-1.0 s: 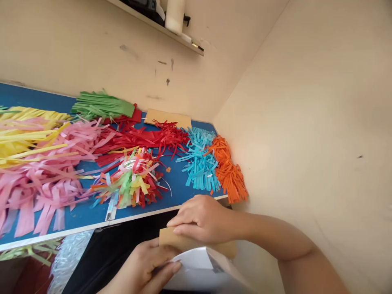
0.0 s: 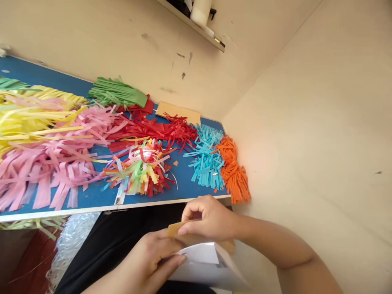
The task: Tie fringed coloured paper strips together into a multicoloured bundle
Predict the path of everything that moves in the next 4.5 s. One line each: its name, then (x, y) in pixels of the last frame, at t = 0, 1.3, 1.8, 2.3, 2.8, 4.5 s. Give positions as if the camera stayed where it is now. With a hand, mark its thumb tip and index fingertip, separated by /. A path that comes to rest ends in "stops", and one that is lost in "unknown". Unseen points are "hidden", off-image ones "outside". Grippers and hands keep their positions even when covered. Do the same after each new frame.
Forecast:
tan paper sheet: (187, 238) (174, 221) (166, 192) (170, 192) (169, 195) (159, 106)
white printed packaging bag: (205, 265) (200, 254) (185, 205) (188, 203) (183, 207) (201, 161)
left hand: (186, 255)/(183, 269) (181, 241)/(176, 258) (167, 212)/(164, 216) (169, 214)/(167, 215) (170, 219)/(165, 218) (181, 142)/(179, 127)
right hand: (175, 235)/(181, 230) (194, 203)/(195, 208) (173, 222)/(177, 223) (175, 213)/(178, 216) (173, 214)/(185, 211) (199, 186)/(192, 178)

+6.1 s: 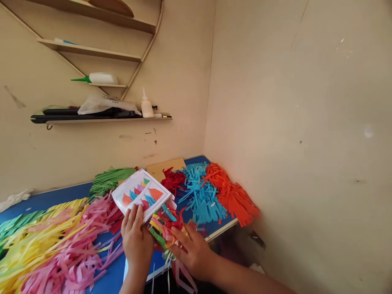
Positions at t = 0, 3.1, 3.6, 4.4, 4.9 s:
white printed packaging bag: (141, 196) hidden (155, 263) (150, 280) (153, 276)
multicoloured paper fringe bundle: (167, 229) hidden (161, 263) hidden hidden
right hand: (174, 255)/(164, 246) (203, 227)/(201, 212) outside/(179, 236) (169, 259)/(173, 234) (163, 258)/(171, 232)

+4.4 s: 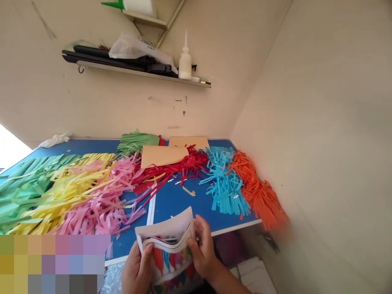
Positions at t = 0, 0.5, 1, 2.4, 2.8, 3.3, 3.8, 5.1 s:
white printed packaging bag: (170, 255) (173, 252) (173, 255) (173, 241) (173, 248) (170, 254) (156, 279) (187, 258)
left hand: (152, 243)/(154, 239) (153, 240)/(150, 237) (149, 247)/(142, 242) (155, 238)/(155, 240) (159, 238)/(157, 230) (161, 243)/(160, 235) (150, 260)/(151, 247) (181, 239)/(192, 224)
right hand: (190, 242)/(195, 217) (185, 240)/(194, 214) (189, 237)/(193, 223) (188, 222)/(188, 222) (187, 227)/(185, 221) (178, 241)/(171, 236) (160, 256)/(160, 253) (185, 245)/(188, 224)

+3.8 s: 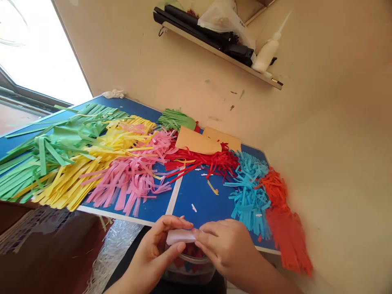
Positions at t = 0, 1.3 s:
white printed packaging bag: (189, 261) (214, 254)
left hand: (184, 240)/(185, 227) (213, 233)/(225, 223)
right hand: (196, 242)/(192, 237) (212, 239)/(216, 220)

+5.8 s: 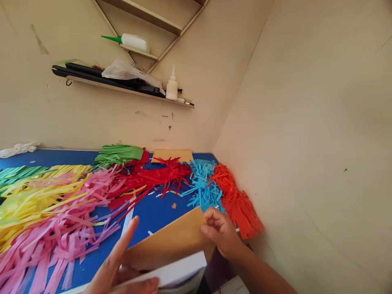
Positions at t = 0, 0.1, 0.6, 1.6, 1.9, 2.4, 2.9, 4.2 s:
tan paper sheet: (171, 243) (174, 238) (170, 234) (166, 232) (167, 232) (168, 233) (175, 228) (150, 160)
white printed packaging bag: (171, 278) (169, 277) (157, 262) (152, 245) (152, 245) (152, 245) (152, 245) (161, 262)
left hand: (146, 273)/(151, 263) (151, 269)/(155, 264) (162, 237)/(165, 240) (165, 209)/(166, 221) (166, 208)/(166, 220) (168, 207)/(165, 222) (167, 205)/(164, 219) (147, 259)/(167, 237)
right hand: (201, 225)/(204, 226) (199, 229)/(203, 231) (168, 222)/(166, 225) (171, 212)/(171, 215) (170, 215)/(167, 206) (171, 212)/(168, 206) (185, 205)/(181, 205) (169, 255)/(191, 202)

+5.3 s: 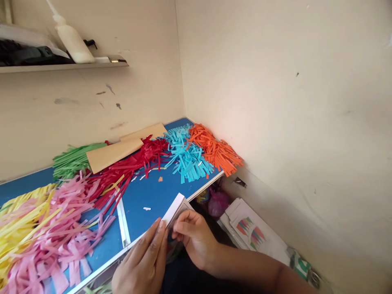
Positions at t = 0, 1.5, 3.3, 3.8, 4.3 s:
white printed packaging bag: (173, 225) (174, 221) hidden outside outside
left hand: (158, 239)/(172, 223) (166, 234)/(175, 216) unknown
right hand: (172, 230)/(178, 228) (177, 222)/(183, 215) (168, 241)/(164, 235) (164, 251)/(162, 249) (163, 260)/(157, 264)

